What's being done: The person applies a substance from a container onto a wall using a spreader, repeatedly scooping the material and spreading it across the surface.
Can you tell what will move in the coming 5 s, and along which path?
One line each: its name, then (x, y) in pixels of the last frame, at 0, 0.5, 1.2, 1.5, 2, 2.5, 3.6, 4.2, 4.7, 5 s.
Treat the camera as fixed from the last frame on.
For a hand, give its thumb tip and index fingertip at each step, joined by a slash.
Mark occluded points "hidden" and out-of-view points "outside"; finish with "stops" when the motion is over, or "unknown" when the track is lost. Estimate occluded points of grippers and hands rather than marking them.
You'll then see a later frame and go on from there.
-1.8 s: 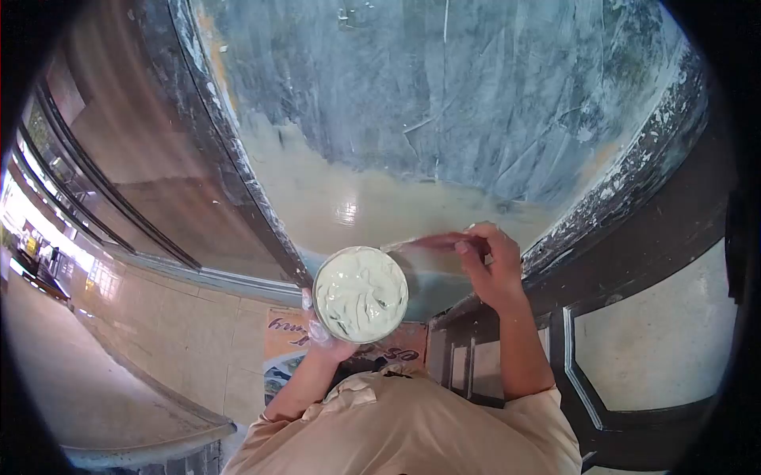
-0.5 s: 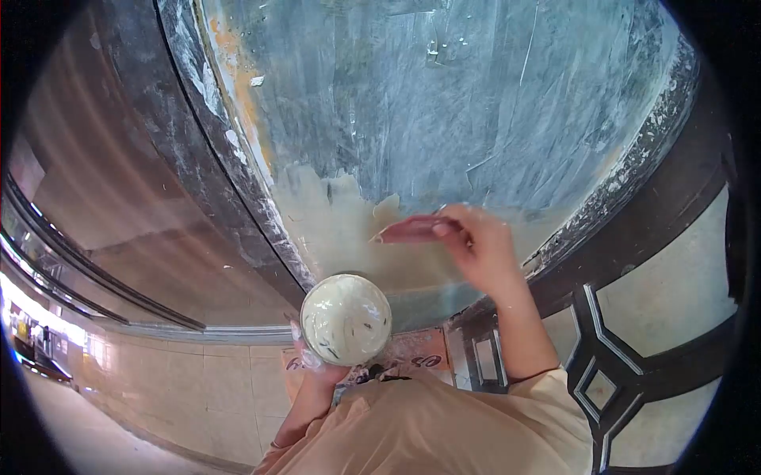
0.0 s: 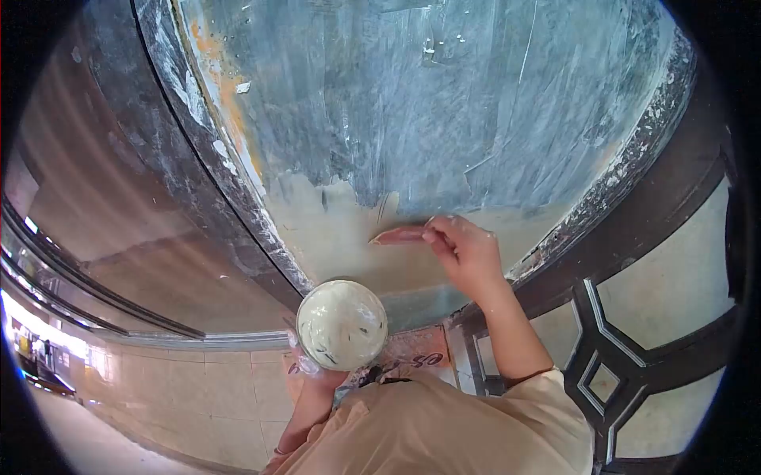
round can of cream putty: (341, 325) (349, 326) (361, 329) (367, 330) (378, 335) (394, 339) (419, 322) (425, 319) (439, 314) (452, 313)
red plastic spreader: (407, 235) (444, 212) (439, 235) (466, 230) (458, 240) (515, 202) (462, 286) (466, 279) (499, 280) (510, 283)
right hand: (435, 232)/(438, 222) (460, 219)/(464, 208) (461, 234)/(464, 224) (488, 228)/(489, 217) (478, 238)/(482, 230) (526, 207)/(529, 200) (470, 280)/(465, 261) (477, 270)/(476, 255) (515, 272)/(514, 261) (519, 278)/(521, 263)

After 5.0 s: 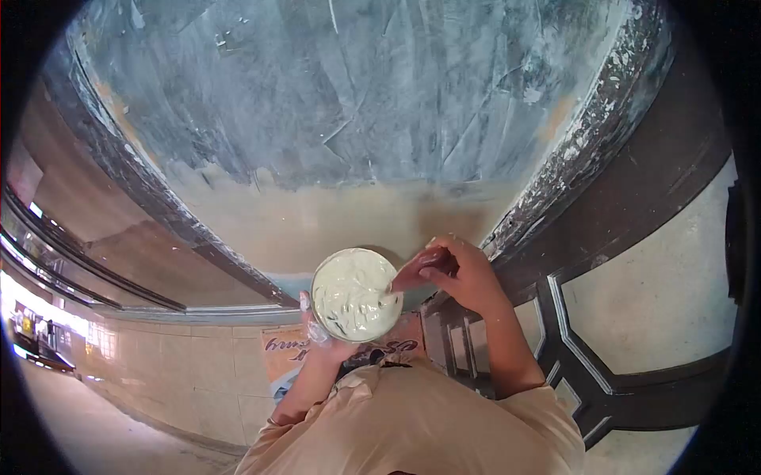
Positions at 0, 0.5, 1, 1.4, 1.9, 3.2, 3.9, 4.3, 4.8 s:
round can of cream putty: (357, 296) (368, 299) (360, 300) (360, 298) (357, 299) (321, 308) (292, 313) (277, 315) (260, 316)
red plastic spreader: (419, 270) (501, 170) (495, 178) (491, 183) (493, 175) (442, 177) (415, 167) (401, 168) (306, 170)
left hand: (296, 293)/(346, 270) (310, 297)/(353, 273) (304, 301)/(344, 275) (304, 298)/(345, 272) (300, 298)/(342, 273) (265, 307)/(306, 280) unknown
right hand: (431, 265)/(434, 248) (515, 172)/(531, 162) (511, 178)/(524, 165) (509, 181)/(519, 163) (501, 182)/(511, 166) (465, 182)/(479, 171) (428, 176)/(442, 167) (418, 173)/(435, 171) (317, 179)/(334, 169)

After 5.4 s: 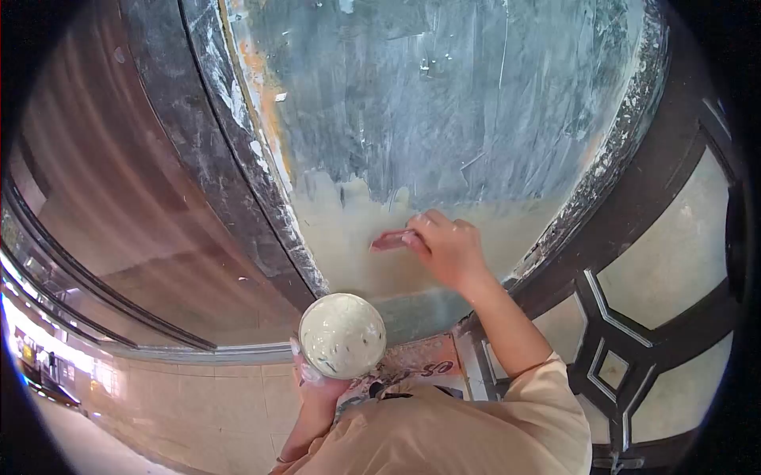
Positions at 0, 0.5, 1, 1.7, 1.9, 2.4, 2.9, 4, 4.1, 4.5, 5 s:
round can of cream putty: (341, 336) (330, 337) (323, 338) (319, 343) (319, 345) (318, 345) (342, 335) (406, 331) (417, 329) (455, 329) (457, 326)
red plastic spreader: (395, 240) (392, 203) (390, 172) (338, 237) (347, 173) (385, 183) (443, 261) (470, 299) (473, 308) (483, 311) (504, 304)
left hand: (287, 341)/(325, 313) (287, 345)/(316, 318) (272, 342)/(309, 317) (267, 348)/(305, 321) (268, 352)/(305, 326) (273, 361)/(304, 326) (291, 340)/(328, 314) (352, 340)/(389, 309) (357, 339)/(397, 306) (404, 338)/(438, 310) (412, 340)/(438, 307)
right hand: (410, 236)/(416, 226) (411, 203)/(421, 192) (411, 174)/(425, 163) (355, 236)/(364, 224) (364, 185)/(377, 175) (408, 186)/(426, 182) (459, 265)/(461, 258) (489, 293)/(483, 280) (488, 300)/(482, 289) (498, 297)/(488, 278) (520, 295)/(511, 281)

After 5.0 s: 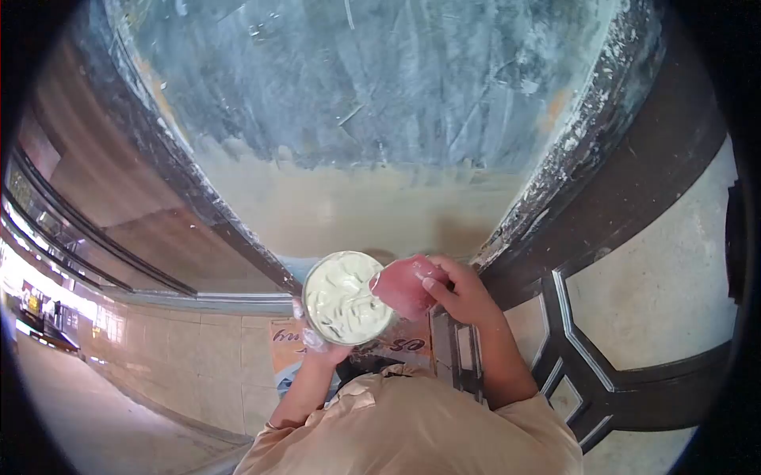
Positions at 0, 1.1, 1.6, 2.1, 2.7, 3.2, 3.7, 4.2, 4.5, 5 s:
round can of cream putty: (350, 298) (346, 280) (333, 280) (332, 277) (337, 276) (348, 278) (355, 283) (361, 286) (350, 288) (349, 291)
red plastic spreader: (407, 286) (447, 258) (455, 195) (461, 194) (476, 206) (473, 216) (466, 222) (453, 214) (449, 224) (472, 224)
left hand: (290, 300)/(336, 273) (291, 277)/(333, 253) (279, 273)/(321, 252) (279, 270)/(320, 252) (283, 267)/(319, 248) (292, 266)/(339, 251) (300, 273)/(345, 255) (305, 276)/(352, 257) (294, 280)/(338, 261) (293, 278)/(340, 262)
right hand: (428, 280)/(424, 261) (462, 258)/(465, 251) (470, 205)/(467, 203) (476, 206)/(471, 204) (490, 213)/(482, 217) (486, 219)/(476, 225) (477, 224)/(471, 229) (464, 220)/(460, 217) (461, 229)/(456, 230) (483, 226)/(478, 228)

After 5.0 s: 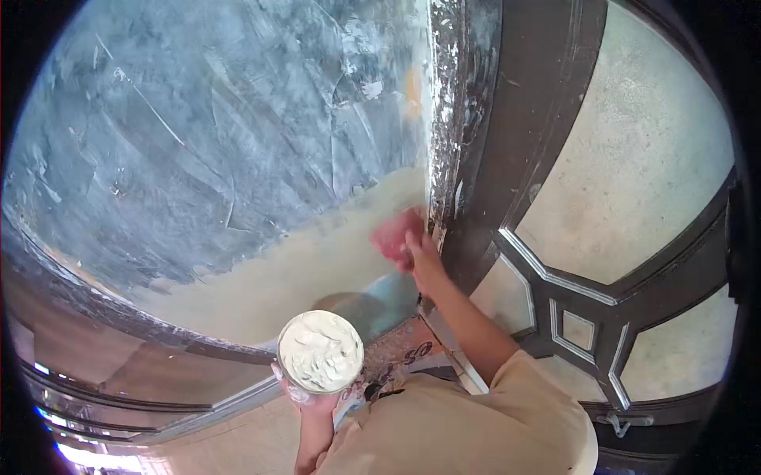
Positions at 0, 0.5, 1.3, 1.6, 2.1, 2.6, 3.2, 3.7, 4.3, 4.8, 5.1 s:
round can of cream putty: (321, 351) (325, 345) (349, 352) (341, 348) (326, 348) (320, 355) (314, 362) (284, 369) stops
red plastic spreader: (398, 234) (383, 300) (391, 284) (393, 322) (373, 338) (371, 313) (363, 281) (345, 274) (350, 242) (370, 219) (383, 249)
left hand: (269, 365)/(300, 331) (274, 361)/(302, 327) (296, 366)/(328, 331) (291, 366)/(318, 330) (278, 373)/(303, 331) unknown
right hand: (408, 231)/(406, 234) (384, 281)/(374, 286) (392, 271)/(388, 276) (391, 302)/(381, 294) (370, 321)/(364, 305) (385, 301)/(378, 290) (376, 277)/(372, 279) (357, 269)/(350, 272) (365, 243)/(360, 246) (385, 221)/(377, 229) (397, 247)/(389, 255)

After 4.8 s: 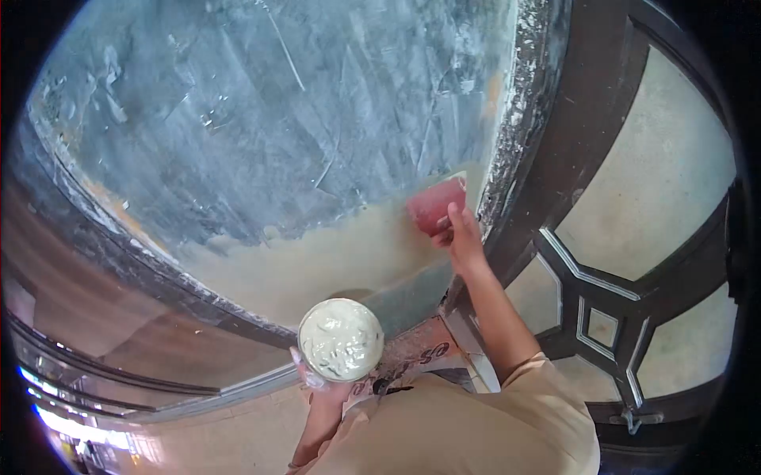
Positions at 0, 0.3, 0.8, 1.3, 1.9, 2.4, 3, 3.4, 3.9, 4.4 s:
round can of cream putty: (340, 340) (341, 342) (359, 338) (364, 338) (389, 329) (397, 325) (368, 340) (336, 351) (308, 362) (286, 369)
red plastic spreader: (436, 204) (440, 236) (445, 225) (454, 216) (465, 188) (444, 197) (405, 225) (376, 231) (345, 256) (318, 276)
left hand: (292, 353)/(317, 324) (292, 354)/(322, 322) (302, 352)/(335, 317) (327, 353)/(345, 321) (337, 344)/(370, 309) (347, 339)/(377, 306) (316, 356)/(349, 322) (286, 365)/(316, 332) (260, 374)/(291, 345) (245, 377)/(272, 352)
right hand: (452, 207)/(441, 215) (454, 235)/(444, 242) (456, 222)/(449, 226) (467, 214)/(460, 220) (480, 190)/(470, 196) (460, 201)/(452, 200) (418, 232)/(413, 228) (394, 239)/(389, 234) (359, 262)/(357, 259) (332, 282)/(330, 275)

